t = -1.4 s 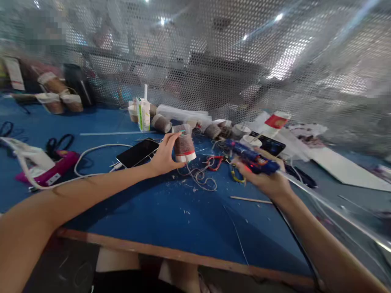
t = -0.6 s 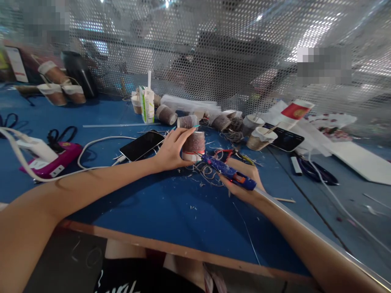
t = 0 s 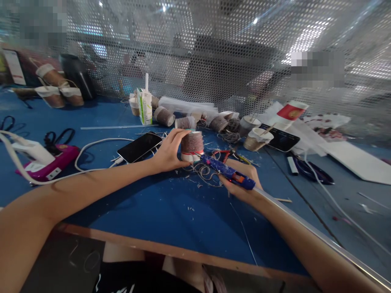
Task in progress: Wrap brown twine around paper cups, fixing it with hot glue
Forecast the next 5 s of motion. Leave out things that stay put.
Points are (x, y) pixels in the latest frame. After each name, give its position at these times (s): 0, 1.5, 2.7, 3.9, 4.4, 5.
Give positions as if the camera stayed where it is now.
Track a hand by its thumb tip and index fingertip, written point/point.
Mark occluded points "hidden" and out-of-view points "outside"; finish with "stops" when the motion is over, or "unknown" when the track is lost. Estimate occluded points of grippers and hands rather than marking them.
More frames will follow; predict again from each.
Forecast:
blue hot glue gun: (227, 171) (235, 163) (265, 181) stops
left hand: (191, 160)/(192, 131) (193, 164)/(188, 130) (192, 163)/(189, 131) (189, 163)/(192, 134) (192, 168)/(190, 136) (192, 163)/(191, 132)
right hand: (219, 170)/(229, 180) (231, 165)/(241, 172) (233, 143)/(245, 153) (236, 150)/(233, 164) (238, 153)/(232, 168) (218, 172)/(216, 182)

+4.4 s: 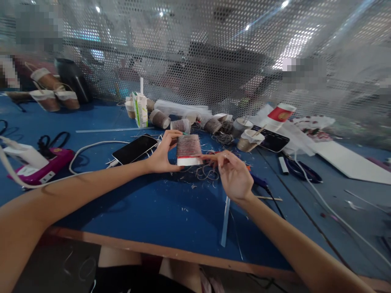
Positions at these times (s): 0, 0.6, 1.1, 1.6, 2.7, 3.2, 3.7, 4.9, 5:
twine-wrapped red and white paper cup: (189, 150) (185, 147) (187, 148) (196, 154) (190, 150) (190, 145) (187, 142) (184, 148) (184, 149)
blue hot glue gun: (254, 179) (254, 179) (254, 179) (254, 179) (254, 179) (254, 179) hidden (219, 170) (218, 170)
left hand: (186, 169)/(183, 138) (186, 164)/(184, 133) (186, 164)/(183, 135) (187, 175)/(193, 138) (186, 166)/(190, 137) (182, 159)/(181, 132) (183, 158)/(182, 128) (185, 161)/(187, 133) (187, 163)/(188, 134)
right hand: (227, 153)/(222, 168) (209, 172)/(208, 181) (229, 159)/(224, 167) (198, 171)/(211, 141) (211, 170)/(207, 172) (232, 154)/(226, 152) unknown

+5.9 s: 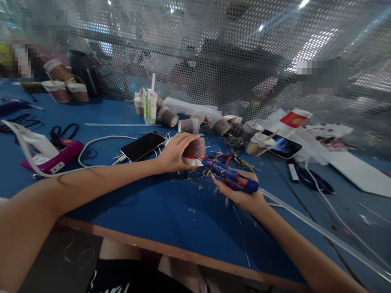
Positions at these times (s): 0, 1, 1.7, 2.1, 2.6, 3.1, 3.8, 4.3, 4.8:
twine-wrapped red and white paper cup: (194, 151) (194, 147) (195, 147) (194, 142) (199, 152) (197, 156) (196, 153) stops
blue hot glue gun: (230, 175) (241, 171) (247, 168) (254, 173) stops
loose brown twine: (202, 175) (202, 175) (202, 175) (208, 172) (223, 170) (220, 167) (217, 171) (216, 171) (216, 176)
left hand: (196, 165)/(201, 136) (196, 160)/(196, 132) (198, 163)/(195, 131) (196, 162)/(189, 125) (197, 170)/(200, 135) (197, 168)/(202, 140) (196, 166)/(198, 136) (197, 163)/(196, 135) (198, 169)/(202, 138)
right hand: (213, 179)/(220, 184) (219, 171)/(226, 182) (238, 180)/(250, 171) (206, 188)/(220, 183) (236, 160)/(251, 169) (246, 164)/(243, 173) (257, 155)/(278, 153) (281, 150)/(296, 147) (229, 184)/(222, 186)

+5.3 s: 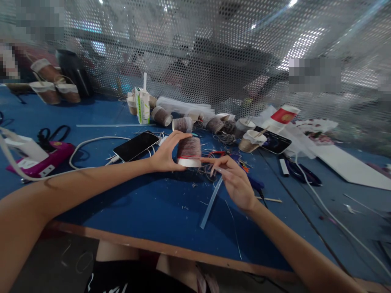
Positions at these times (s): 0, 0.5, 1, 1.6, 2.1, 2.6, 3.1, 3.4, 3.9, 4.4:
twine-wrapped red and white paper cup: (189, 151) (189, 152) (190, 149) (194, 149) (194, 151) (195, 153) (199, 162) (200, 162) (193, 155) (193, 146)
left hand: (189, 166)/(193, 136) (191, 167)/(193, 137) (190, 163)/(192, 134) (191, 169)/(188, 135) (190, 168)/(189, 136) (189, 174)/(189, 139) (189, 187)/(197, 142) (193, 179)/(202, 143) (193, 172)/(198, 141) (192, 159)/(190, 129)
right hand: (220, 166)/(215, 171) (206, 180)/(204, 181) (241, 160)/(231, 168) (239, 160)/(230, 172) (231, 169)/(224, 180) (234, 163)/(235, 153) (202, 179)/(214, 148) (204, 175)/(216, 147) (208, 188)/(212, 188) (243, 157)/(246, 154)

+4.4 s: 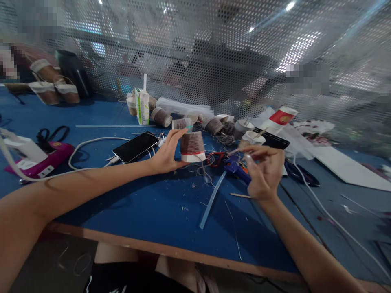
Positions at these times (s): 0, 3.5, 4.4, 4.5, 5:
blue hot glue gun: (236, 168) (231, 160) (235, 166) stops
loose brown twine: (203, 172) (203, 172) (203, 167) (206, 167) (214, 166)
left hand: (191, 160)/(190, 130) (192, 164)/(186, 130) (191, 164)/(185, 130) (190, 165)/(187, 132) (185, 168)/(190, 139)
right hand: (242, 158)/(245, 155) (222, 167)/(226, 169) (227, 168)/(234, 175) (234, 164)/(242, 172) (227, 162)/(237, 170)

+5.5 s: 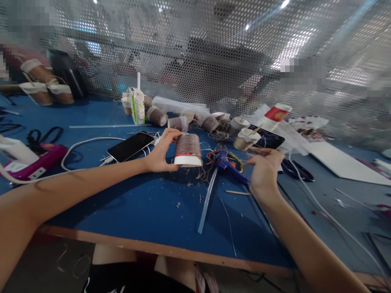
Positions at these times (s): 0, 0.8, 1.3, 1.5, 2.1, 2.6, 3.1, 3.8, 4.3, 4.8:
twine-wrapped red and white paper cup: (188, 151) (188, 149) (188, 151) (188, 149) (189, 148) (189, 149) (191, 149) (195, 159) (182, 132) (181, 132)
loose brown twine: (206, 168) (206, 168) (206, 168) (206, 168) (206, 168) (206, 168) (206, 168) (206, 168) (195, 164) (194, 164)
left hand: (182, 166)/(186, 135) (183, 164)/(186, 134) (184, 165)/(187, 135) (184, 164)/(187, 135) (183, 167)/(181, 134) (183, 169)/(181, 136) (182, 174)/(182, 135) (188, 174)/(195, 139) (182, 149)/(170, 118) (182, 151)/(171, 120)
right hand: (245, 157)/(256, 150) (218, 182)/(218, 173) (216, 187)/(212, 181) (216, 185)/(214, 179) (235, 165)/(239, 162) (227, 184)/(226, 178) (208, 176)/(224, 141) (201, 172)/(215, 144) (225, 162)/(224, 160) (227, 171)/(232, 164)

